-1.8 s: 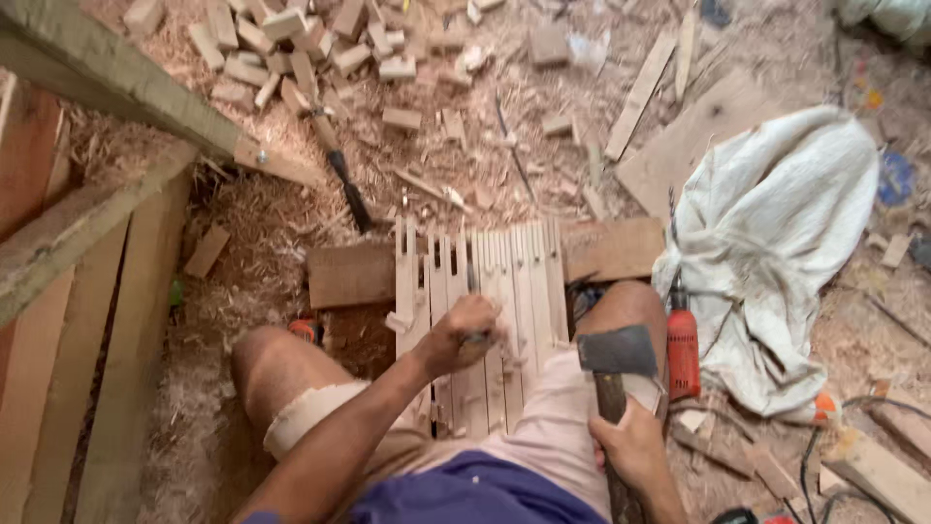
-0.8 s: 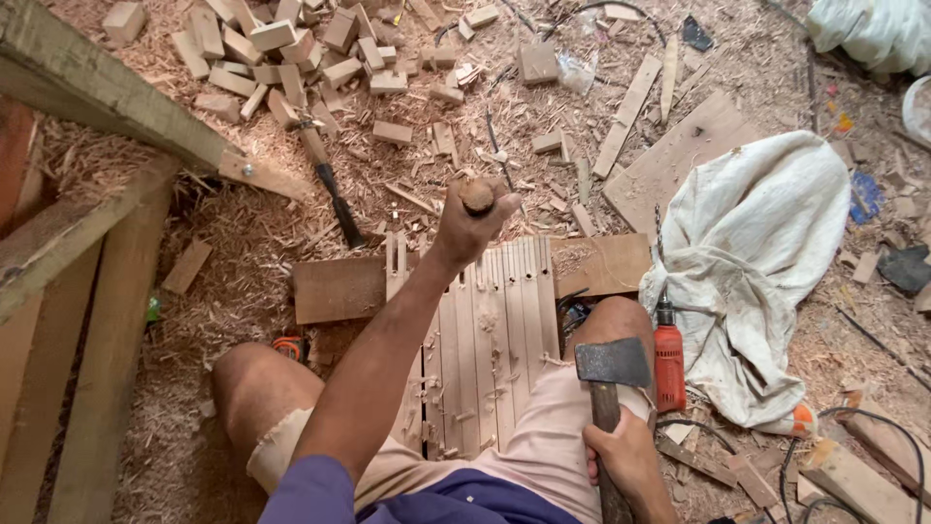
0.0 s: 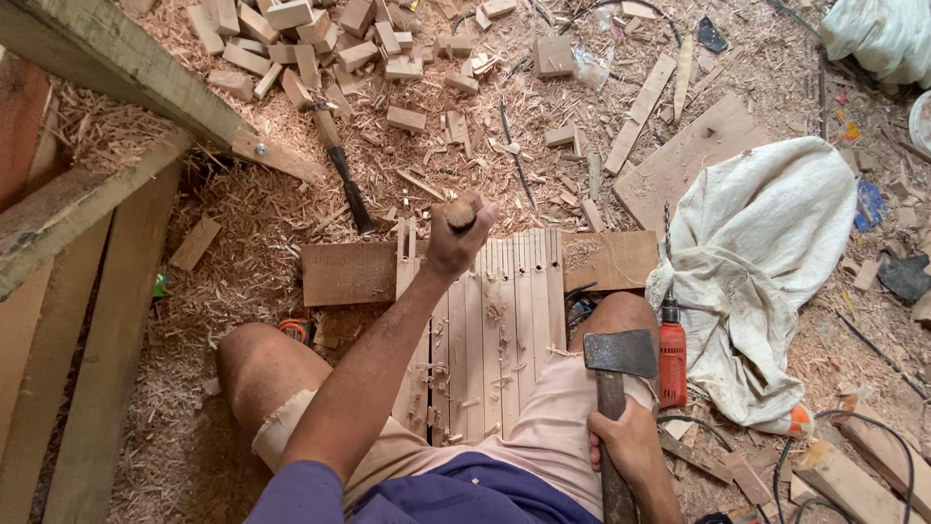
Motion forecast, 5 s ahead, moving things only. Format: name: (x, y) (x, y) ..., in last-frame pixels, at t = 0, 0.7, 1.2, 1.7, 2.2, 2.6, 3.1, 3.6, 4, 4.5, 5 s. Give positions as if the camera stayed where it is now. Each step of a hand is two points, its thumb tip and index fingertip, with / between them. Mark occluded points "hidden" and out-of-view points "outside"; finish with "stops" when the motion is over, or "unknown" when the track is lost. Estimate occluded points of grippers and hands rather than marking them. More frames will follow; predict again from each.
hatchet with wooden handle: (612, 393) (609, 388) (523, 261) (520, 257) (599, 401) (596, 395) (590, 388) (543, 296) (530, 284) (780, 495) (712, 497)
narrow chisel with black socket and wooden butt: (460, 221) (484, 221) (483, 239) (483, 260) (482, 280) (484, 279) (488, 250) (481, 278) (475, 274) (481, 280) (481, 280)
left hand: (494, 210)/(483, 225) (512, 203)/(502, 228) (521, 218)/(518, 229) (532, 235)/(515, 246) (523, 222)/(507, 244) (510, 219)/(503, 238) (508, 230)/(500, 254) (522, 258)/(509, 268) (527, 248)/(512, 250) (508, 411)/(529, 375) (503, 411)/(523, 384)
right hand: (591, 417)/(596, 424) (589, 409)/(594, 414) (537, 291)/(554, 268) (530, 270)/(548, 267) (585, 422)/(587, 429) (579, 422)/(585, 429) (570, 417)/(575, 422) (533, 328)/(545, 330) (529, 318)/(559, 314) (663, 463)/(658, 459) outside

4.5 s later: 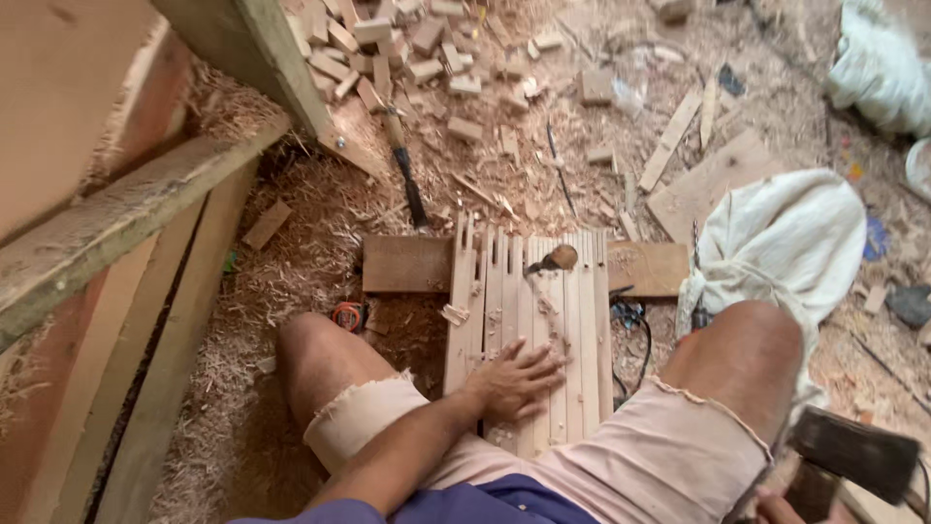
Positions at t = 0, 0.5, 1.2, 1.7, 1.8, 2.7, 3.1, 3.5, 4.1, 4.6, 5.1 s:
hatchet with wooden handle: (829, 473) (762, 479) (686, 487) (645, 328) (635, 318) (631, 355) (583, 383) (587, 367) (688, 261) (571, 229) (570, 170)
narrow chisel with black socket and wooden butt: (550, 262) (550, 262) (550, 262) (554, 269) (551, 271) (552, 264) (566, 250) (542, 151) (540, 199) (542, 191) (544, 185)
left hand: (549, 406)/(568, 374) (545, 406)/(565, 381) (511, 395)/(520, 362) (560, 298)/(543, 291) (559, 303)/(542, 304) (553, 249)/(544, 270) (556, 279)/(541, 298) (532, 189)/(529, 204) (545, 211)/(543, 224) (571, 218)/(562, 223) (556, 191)/(550, 181)
right hand: (715, 446)/(707, 445) (638, 514)/(628, 511) outside/(624, 522) (624, 342)/(636, 327) (597, 327)/(604, 318) (605, 363)/(614, 367) (568, 398)/(569, 389) (574, 384)/(578, 387) (653, 276)/(662, 282) (577, 247)/(582, 223) (576, 194)/(573, 182)

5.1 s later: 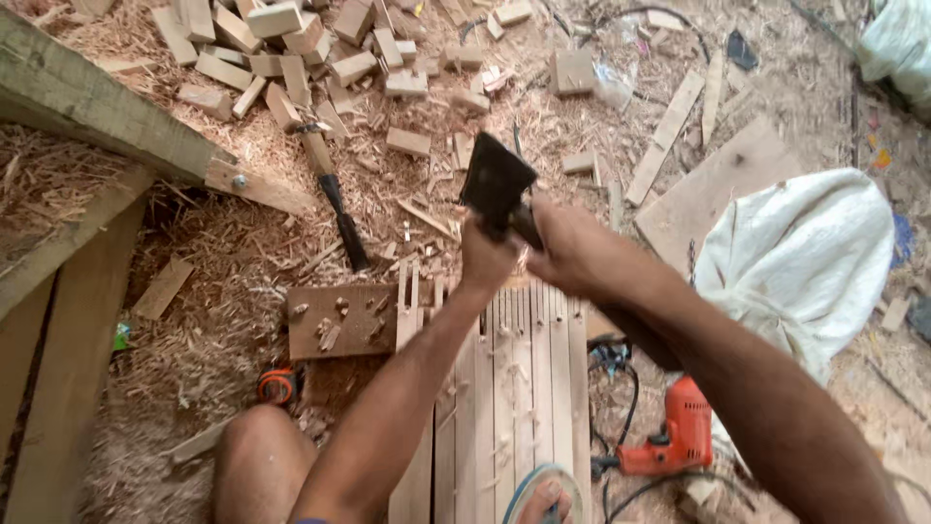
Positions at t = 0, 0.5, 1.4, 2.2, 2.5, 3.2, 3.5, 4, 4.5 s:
hatchet with wooden handle: (524, 218) (523, 201) (604, 340) (567, 429) (672, 345) (817, 253) (579, 260) (578, 267) (563, 231)
narrow chisel with black socket and wooden butt: (493, 233) (496, 226) (480, 249) (451, 261) (500, 247) (505, 233) (492, 237) (495, 243) (487, 255)
left hand: (521, 218)/(512, 206) (515, 220)/(517, 224) (503, 204)/(503, 211) (489, 237)/(483, 257) (532, 225)/(525, 248) (535, 214)/(529, 232) (517, 207)/(519, 211) (521, 214)/(522, 227) (513, 207)/(512, 215)
right hand: (531, 253)/(528, 233) (514, 237)/(527, 224) (584, 367)/(588, 360) (550, 448)/(556, 442) (635, 368)/(643, 358) (687, 239)/(686, 270) (578, 301)/(593, 279) (576, 301)/(584, 268) (563, 265)/(573, 236)

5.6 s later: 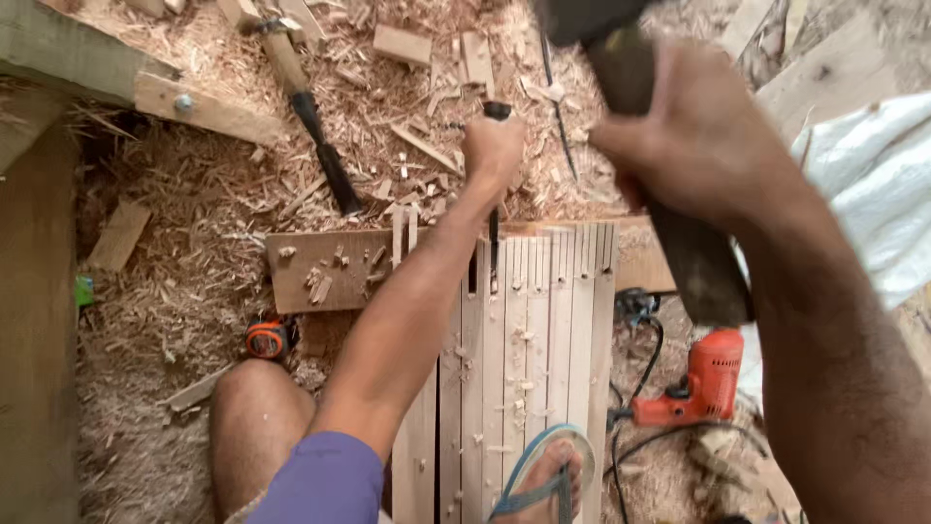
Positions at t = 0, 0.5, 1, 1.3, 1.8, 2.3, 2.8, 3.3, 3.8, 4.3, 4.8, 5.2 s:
hatchet with wooden handle: (640, 116) (624, 234) (596, 389) (595, 375) (597, 362) (595, 368) (613, 362) (701, 379) (589, 282) (562, 335) (718, 363) (636, 339)
narrow chisel with black socket and wooden butt: (495, 189) (495, 198) (492, 178) (407, 246) (405, 139) (420, 117) stops
wide chisel with metal-capped wooden handle: (304, 111) (304, 111) (304, 111) (304, 111) (304, 111) (303, 106) (440, 285) (516, 270) (524, 267) (509, 208) (534, 262) (543, 283)
left hand: (520, 121)/(519, 128) (516, 134)/(519, 139) (516, 125)/(517, 135) (474, 189)/(472, 205) (354, 119)/(363, 120) (316, 72)/(274, 59) (507, 236)/(491, 254) (557, 227)/(542, 245) (570, 227)/(559, 221) (565, 179)/(549, 191) (578, 228)/(560, 240) (594, 248)/(584, 243)
right hand: (600, 137)/(609, 129) (596, 265)/(601, 262) (573, 405)/(581, 415) (573, 393)/(579, 406) (574, 378)/(582, 389) (574, 388)/(580, 395) (587, 379)/(595, 380) (636, 399)/(655, 390) (565, 326)/(599, 289) (556, 373)/(581, 341) (631, 382)/(665, 340) (608, 382)/(633, 338)

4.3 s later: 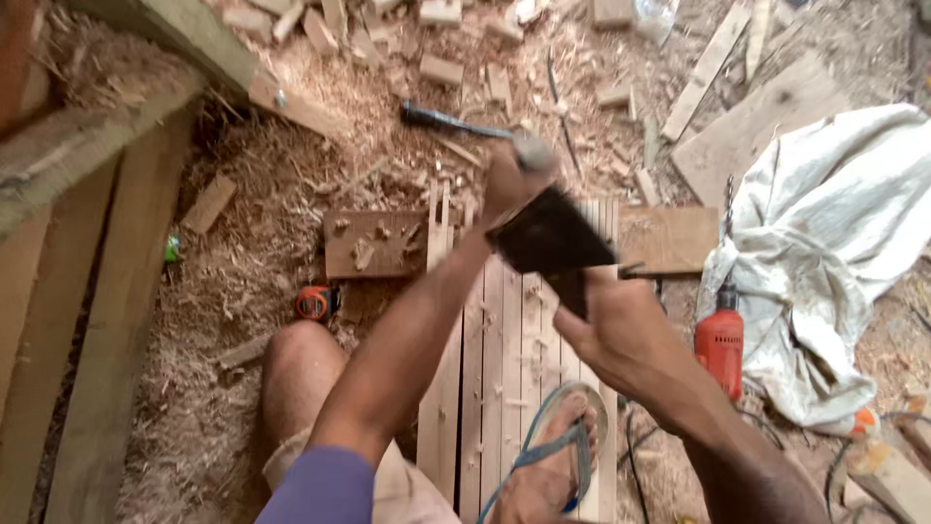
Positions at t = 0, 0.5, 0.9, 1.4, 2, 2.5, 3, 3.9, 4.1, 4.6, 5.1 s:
hatchet with wooden handle: (570, 277) (683, 237) (624, 232) (655, 254) (630, 285) (751, 261) (574, 227) (683, 246) (588, 208) (605, 250) (659, 220)
wide chisel with metal-capped wooden handle: (527, 167) (546, 205) (553, 222) (556, 227) (522, 156) (546, 193) (548, 189) (553, 183) (548, 187) (537, 197) (552, 177)
left hand: (570, 160)/(557, 173) (581, 198)/(566, 210) (594, 214)/(586, 210) (598, 222)/(584, 224) (566, 117)/(557, 127) (581, 181)/(571, 190) (600, 210)/(589, 206) (588, 171)/(584, 178) (588, 184)/(586, 189) (592, 178)/(584, 176) (592, 165)/(589, 167)
right hand: (566, 307)/(586, 285) (621, 263)/(644, 230) (605, 269)/(622, 235) (606, 276)/(627, 243) (599, 309)/(628, 304) (658, 261)/(694, 220) (573, 247)/(594, 234) (608, 250)/(622, 222) (574, 235)/(593, 224) (588, 279)/(611, 262) (617, 252)/(640, 215)

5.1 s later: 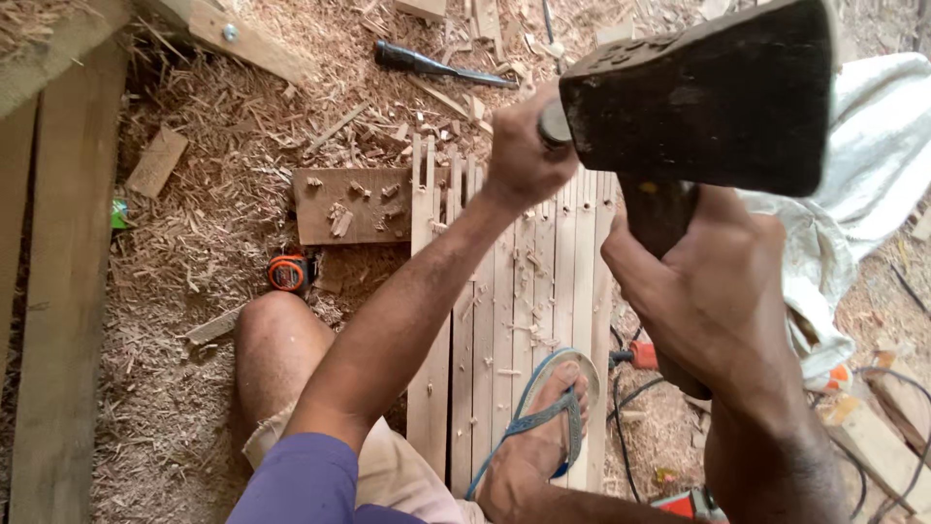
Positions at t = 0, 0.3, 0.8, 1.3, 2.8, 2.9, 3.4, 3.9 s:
hatchet with wooden handle: (672, 182) (595, 168) (663, 252) (669, 257) (646, 233) (648, 233) (570, 225) (597, 220)
wide chisel with metal-capped wooden handle: (550, 131) (542, 114) (527, 80) (513, 138) (536, 156) (540, 167) (517, 144) (497, 124)
left hand: (591, 117)/(588, 119) (592, 138)/(583, 147) (563, 99)/(545, 68) (563, 127)/(539, 138) (581, 165)/(561, 174) (593, 178)/(580, 179) (562, 206)/(560, 178) (545, 105)/(539, 113)
right hand: (624, 218)/(650, 177) (577, 203)/(598, 181) (618, 275)/(626, 278) (628, 277)/(633, 282) (620, 274)/(644, 262) (620, 275)/(643, 259) (568, 253)/(590, 237) (582, 266)/(603, 257)

